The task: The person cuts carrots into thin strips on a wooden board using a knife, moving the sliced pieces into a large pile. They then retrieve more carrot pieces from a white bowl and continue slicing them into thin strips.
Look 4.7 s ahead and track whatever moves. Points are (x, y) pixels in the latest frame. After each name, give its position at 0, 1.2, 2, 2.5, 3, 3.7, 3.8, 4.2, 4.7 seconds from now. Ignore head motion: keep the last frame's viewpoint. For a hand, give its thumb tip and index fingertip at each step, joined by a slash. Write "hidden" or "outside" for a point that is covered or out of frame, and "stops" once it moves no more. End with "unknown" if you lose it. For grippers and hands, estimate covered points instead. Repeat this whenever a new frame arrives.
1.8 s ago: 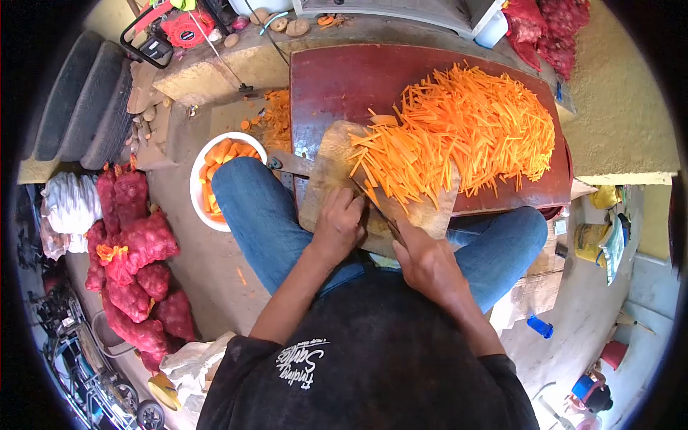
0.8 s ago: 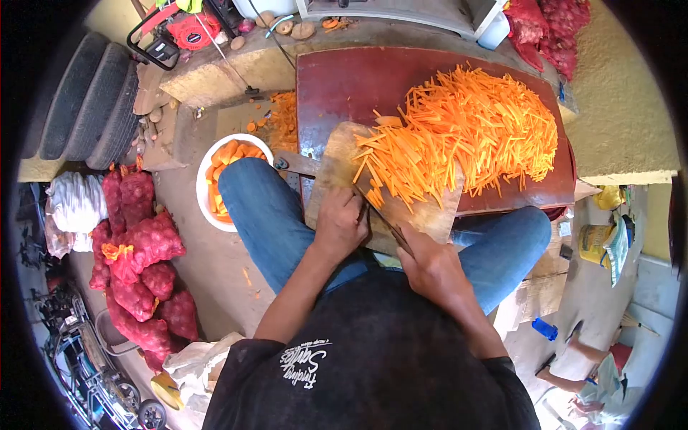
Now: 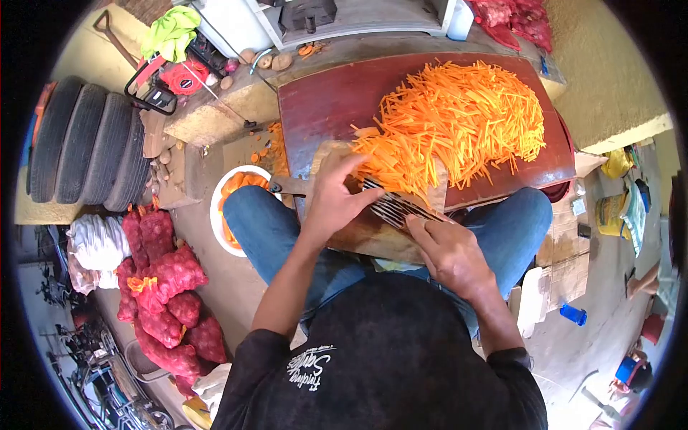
multi-blade knife: (404, 209) (403, 223) (396, 218) (373, 206) (376, 209) (372, 209) (367, 205) (374, 207) (386, 234)
left hand: (381, 190)/(368, 158) (364, 128)/(361, 123) (363, 214)/(364, 204) (361, 217)/(362, 205) (357, 215)/(359, 202) (356, 215)/(359, 203) (355, 215)/(358, 203) (353, 213)/(354, 207) (341, 189)/(340, 181)
right hand: (423, 243)/(411, 217) (422, 260)/(418, 232) (413, 248)/(411, 221) (388, 229)/(381, 198) (395, 236)/(390, 210) (388, 236)/(381, 208) (385, 231)/(379, 203) (391, 230)/(388, 204) (410, 256)/(402, 233)

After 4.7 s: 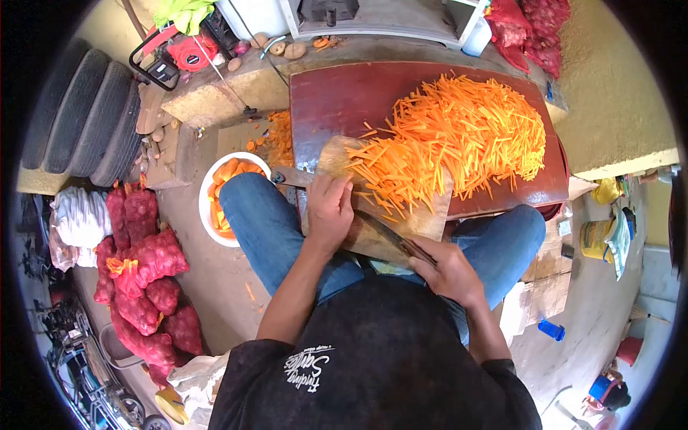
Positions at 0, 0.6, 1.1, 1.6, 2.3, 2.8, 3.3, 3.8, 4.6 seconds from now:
multi-blade knife: (393, 236) (401, 220) (409, 189) (415, 181) (438, 153) (459, 141) (473, 141) (440, 159) (504, 131)
pile of carrot strips: (454, 140) (457, 136) (462, 137) (465, 135) (473, 128) (475, 129) (474, 129) (475, 128) (472, 133)
left hand: (350, 187)/(351, 178) (363, 173)/(351, 151) (388, 145)/(381, 130) (402, 141)/(396, 128) (424, 100)/(422, 107) (437, 78)/(438, 96) (464, 92)/(451, 105) (423, 121)/(420, 111) (469, 92)/(451, 84)
right hand: (416, 261)/(410, 237) (428, 245)/(420, 222) (438, 212)/(426, 193) (441, 205)/(431, 184) (456, 173)/(453, 154) (471, 162)/(470, 142) (484, 165)/(482, 145) (458, 180)/(456, 158) (510, 163)/(513, 144)

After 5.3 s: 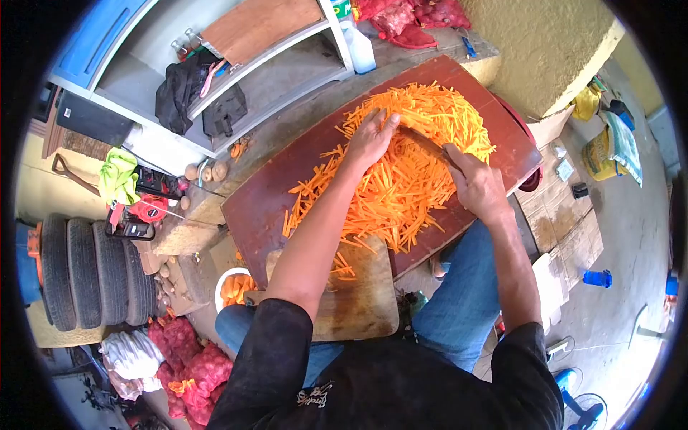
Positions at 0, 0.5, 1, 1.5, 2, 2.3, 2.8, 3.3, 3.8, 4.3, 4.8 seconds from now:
multi-blade knife: (427, 145) (442, 133) (449, 124) (446, 138) (418, 166) (409, 165) (425, 179) stops
pile of carrot strips: (402, 161) (406, 160) (409, 159) (412, 160) (388, 167) stops
left hand: (398, 114)/(379, 110) (412, 100)/(396, 100) (422, 90)/(404, 94) (384, 118)/(380, 112) (333, 213)/(334, 196) (302, 263)/(303, 236) (317, 256)/(307, 230) (325, 253)/(321, 239) (323, 256)/(321, 250) (323, 254)/(318, 239) (321, 253)/(319, 242)
right hand: (453, 169)/(449, 146) (463, 155)/(460, 133) (470, 147)/(467, 126) (462, 164)/(462, 141) (439, 191)/(429, 165) (426, 207)/(413, 179) (384, 258)/(379, 232) (377, 260)/(377, 232) (373, 260)/(377, 228) (379, 257)/(377, 226) (390, 254)/(382, 243)

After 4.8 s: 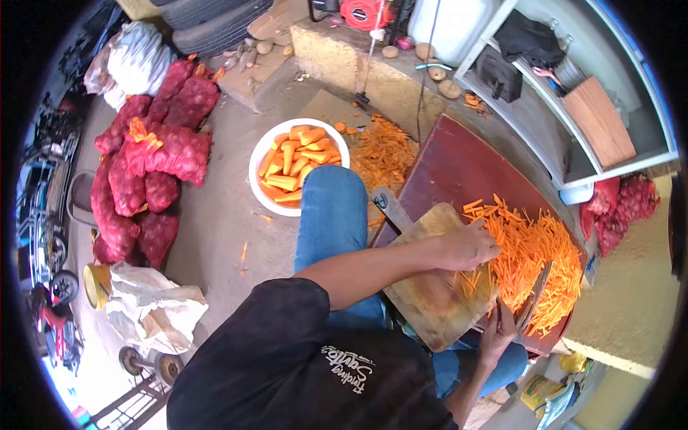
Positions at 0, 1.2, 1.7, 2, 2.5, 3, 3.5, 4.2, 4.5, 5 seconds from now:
right hand: (493, 310)/(499, 300) (475, 396)/(477, 400) (480, 375)/(472, 401) stops

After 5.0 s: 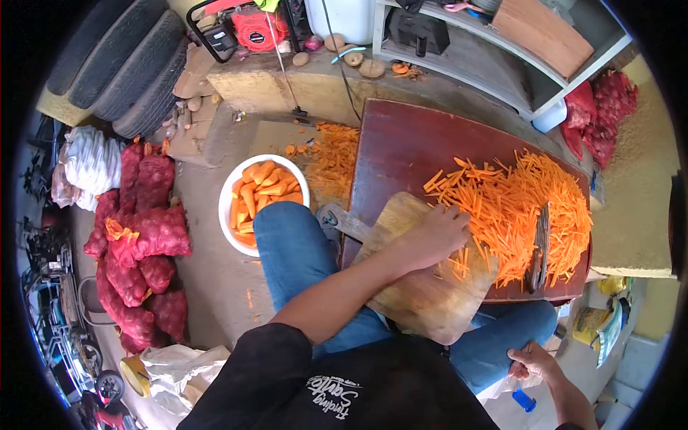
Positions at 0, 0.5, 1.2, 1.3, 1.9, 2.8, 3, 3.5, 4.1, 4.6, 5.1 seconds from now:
right hand: (510, 353)/(511, 373) (509, 352)/(511, 372) (508, 352)/(509, 372) (508, 352)/(509, 371) (508, 352)/(510, 371) (472, 410)/(494, 376) outside outside (374, 425)/(395, 404) (308, 399)/(305, 381) (355, 413)/(350, 398)

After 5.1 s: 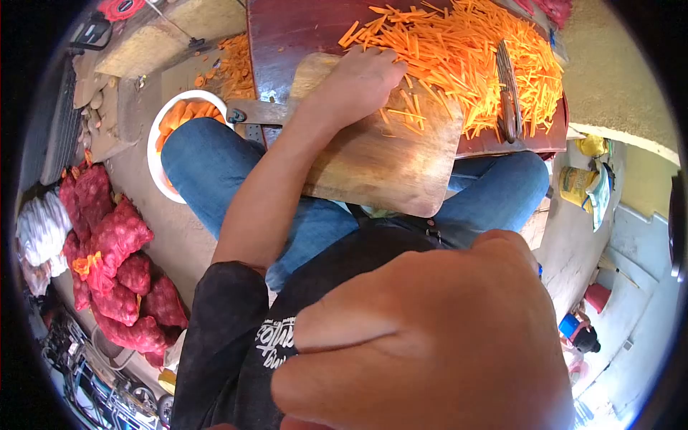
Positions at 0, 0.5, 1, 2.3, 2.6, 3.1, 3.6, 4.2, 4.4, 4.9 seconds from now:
multi-blade knife: (509, 91) (509, 91) (509, 91) (438, 104) (384, 140) (443, 90) (481, 94) (456, 80) (434, 88) (431, 94)
left hand: (392, 83)/(395, 70) (388, 75)/(390, 63) (354, 59)/(374, 44) (365, 41)/(368, 35) (343, 30)/(348, 19) (351, 39)/(347, 35) (354, 46)/(347, 45) (345, 43)/(341, 37) (327, 25)/(326, 15) (331, 38)/(327, 27)
right hand: (290, 374)/(257, 359) (392, 220)/(382, 207) (420, 169)/(417, 152) (458, 146)/(457, 128) (411, 166)/(408, 140) (466, 122)/(467, 109) (492, 120)/(494, 108) (469, 104)/(472, 87) (450, 115)/(452, 98) (450, 122)/(455, 101)

